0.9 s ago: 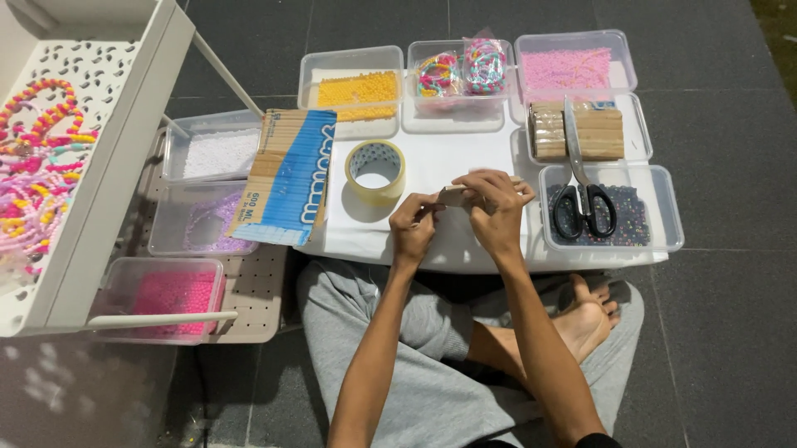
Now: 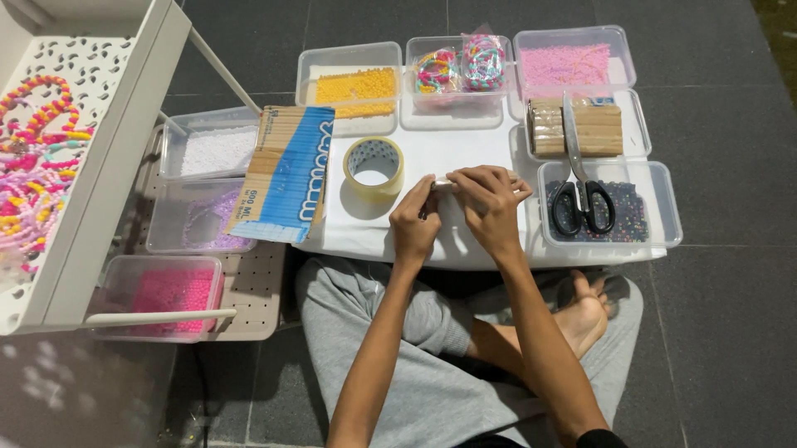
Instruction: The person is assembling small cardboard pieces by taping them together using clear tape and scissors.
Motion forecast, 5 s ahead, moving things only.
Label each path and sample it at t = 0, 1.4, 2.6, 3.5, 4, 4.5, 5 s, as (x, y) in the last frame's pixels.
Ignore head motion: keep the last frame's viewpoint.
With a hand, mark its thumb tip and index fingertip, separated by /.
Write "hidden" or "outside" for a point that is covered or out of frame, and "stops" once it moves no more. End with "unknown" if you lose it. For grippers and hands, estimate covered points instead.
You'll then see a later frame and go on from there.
roll of clear tape: (374, 169) (420, 188) (425, 178) (418, 183) (417, 183) (421, 185) (416, 176)
left hand: (436, 192)/(433, 176) (419, 209)/(396, 173) (432, 203)/(433, 194) (418, 198)/(427, 186) (418, 198)/(430, 181) (416, 192)/(432, 161) (433, 171)/(430, 172)
right hand: (456, 182)/(449, 176) (418, 210)/(427, 200) (443, 182)/(439, 175) (433, 196)/(424, 182) (433, 193)/(419, 187) (436, 186)/(422, 196) (423, 219)/(423, 211)

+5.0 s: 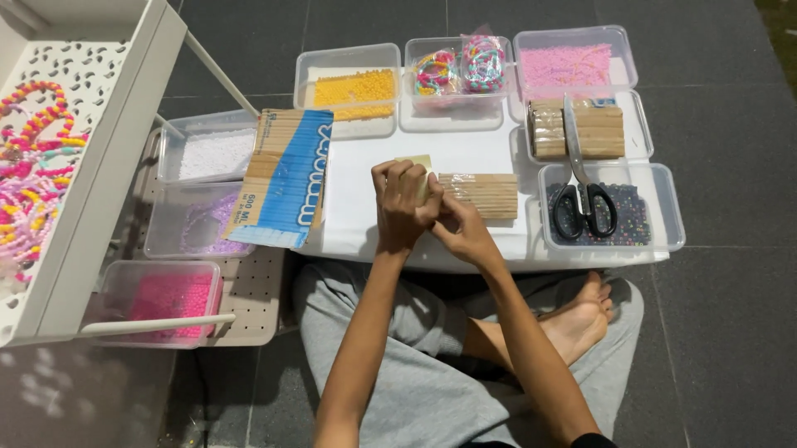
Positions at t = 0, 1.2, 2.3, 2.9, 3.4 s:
left hand: (432, 175)/(429, 175) (441, 183)/(431, 200) (426, 171)/(420, 169) (429, 168)/(426, 171) (427, 159)/(427, 160)

